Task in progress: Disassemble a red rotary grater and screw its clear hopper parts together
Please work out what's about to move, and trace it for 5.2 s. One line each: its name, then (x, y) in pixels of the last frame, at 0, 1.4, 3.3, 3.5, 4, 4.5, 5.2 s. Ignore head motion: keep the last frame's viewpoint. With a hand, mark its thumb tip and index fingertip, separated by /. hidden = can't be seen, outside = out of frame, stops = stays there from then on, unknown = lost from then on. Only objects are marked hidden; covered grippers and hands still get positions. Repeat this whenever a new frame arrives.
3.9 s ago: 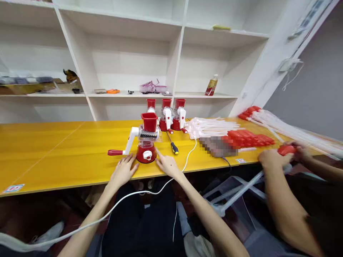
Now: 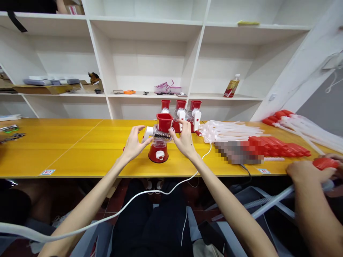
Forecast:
red food pusher: (165, 122) hidden (171, 141) stops
white crank handle with red grip: (146, 133) (138, 143) (153, 141) (154, 140) (158, 148) (156, 150) (162, 150)
metal grater drum: (162, 135) (160, 131) (145, 127) (144, 127) (138, 132) stops
clear plastic hopper: (162, 133) (160, 128) (146, 123) (144, 123) (140, 128) stops
red grater base: (159, 153) (159, 153) (145, 150) (145, 148) (143, 152) stops
left hand: (152, 137)/(145, 128) (156, 135)/(156, 126) (141, 141)/(141, 142) (136, 132)/(138, 134) (135, 140)/(142, 141) (133, 140)/(140, 141) (132, 131)/(134, 131)

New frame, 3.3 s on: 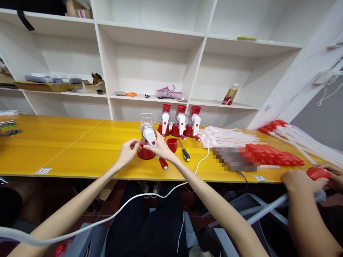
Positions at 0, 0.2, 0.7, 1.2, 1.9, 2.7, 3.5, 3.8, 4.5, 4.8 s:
white crank handle with red grip: (153, 144) (154, 143) (158, 151) (156, 153) (162, 153) (166, 164) (159, 163) stops
metal grater drum: (146, 130) (146, 129) (139, 134) (139, 135) (138, 134) (128, 141) (129, 144) stops
clear plastic hopper: (147, 126) (146, 125) (141, 130) stops
left hand: (142, 143)/(142, 144) (137, 134)/(138, 136) (135, 142)/(142, 143) (134, 142)/(140, 143) (134, 132)/(135, 133) (120, 134)/(118, 136) (149, 158)/(149, 148) (152, 168)/(152, 155) (146, 156)/(143, 155) (147, 155)/(144, 157)
right hand: (148, 141)/(150, 136) (149, 142)/(151, 138) (155, 146)/(151, 150) (153, 144)/(144, 149) (162, 146)/(152, 150) (166, 155)/(157, 159) (163, 166)/(160, 162) (162, 169)/(158, 163) (162, 171)/(164, 174) (158, 170)/(165, 173)

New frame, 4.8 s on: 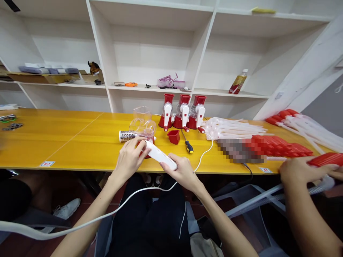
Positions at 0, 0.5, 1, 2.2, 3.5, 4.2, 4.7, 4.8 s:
white crank handle with red grip: (160, 156) (161, 159) (163, 159) (162, 157) (159, 157) (157, 157) (169, 148) (171, 145)
white handle cover: (161, 157) (161, 159) (164, 159) (162, 157) (158, 157) (156, 157) (142, 145) (136, 143)
left hand: (149, 148)/(146, 149) (148, 149)/(150, 150) (150, 149)/(151, 151) (152, 148)/(148, 149) (151, 146)/(147, 148) (151, 146)/(147, 149) (130, 135)/(126, 139) (124, 135)/(120, 138)
right hand: (160, 163)/(167, 165) (160, 164)/(171, 166) (163, 163)/(175, 167) (162, 162)/(175, 165) (157, 164)/(172, 166) (155, 165)/(170, 167) (167, 155)/(180, 161) (170, 153)/(181, 158)

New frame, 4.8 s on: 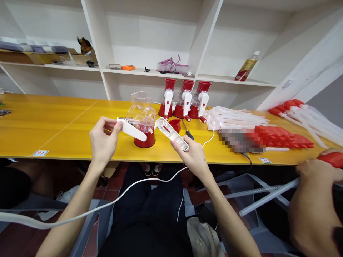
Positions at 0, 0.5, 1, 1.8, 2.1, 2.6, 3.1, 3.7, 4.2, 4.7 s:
white crank handle with red grip: (172, 135) (166, 138) (161, 126) (165, 129) stops
white handle cover: (132, 130) (121, 138) (122, 133) (115, 127) stops
clear plastic hopper: (142, 110) (142, 110) (142, 110) (143, 111) (146, 112) (145, 115) (145, 116) (166, 108) (164, 127) (158, 129)
red grater base: (145, 139) (145, 139) (145, 139) (144, 137) (145, 138) (146, 143) (145, 144) (145, 137) (146, 119) (145, 118)
left hand: (120, 124)/(116, 127) (112, 134)/(111, 135) (118, 127)/(117, 127) (129, 123)/(126, 113) (125, 117)/(122, 110) (149, 137)/(147, 126) (149, 140)/(146, 127) (150, 140)/(143, 126) (152, 119)/(144, 112) (149, 139)/(141, 131)
right hand: (170, 143)/(181, 149) (164, 148)/(172, 144) (157, 133)/(163, 127) (142, 121)/(146, 116) (144, 124)/(149, 116) (142, 123)/(151, 112) (147, 117)/(148, 108) (169, 110)/(170, 100) (168, 124)/(165, 117) (163, 129)/(155, 126)

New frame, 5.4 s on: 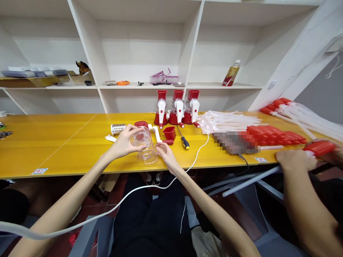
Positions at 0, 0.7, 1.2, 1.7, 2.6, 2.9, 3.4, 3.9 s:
red food pusher: (169, 133) (169, 133) (168, 133) (171, 146) stops
clear plastic hopper: (145, 145) (146, 141) (147, 140) (151, 142) (151, 142) (152, 141) stops
black and yellow screwdriver: (184, 140) (183, 138) (185, 146) (185, 144) (184, 140) (185, 142) (181, 124) (174, 98)
left hand: (146, 146)/(145, 130) (148, 144)/(143, 125) (153, 154)/(140, 139) (152, 155)/(148, 145) (152, 156)/(148, 147) (153, 155)/(148, 148) (148, 163)/(140, 140) (155, 146)/(146, 128)
right hand: (158, 145)/(156, 144) (178, 142)/(184, 137) (167, 134)/(171, 130) (169, 147)/(175, 142) (185, 144)/(187, 138) (186, 146)/(187, 141) unknown

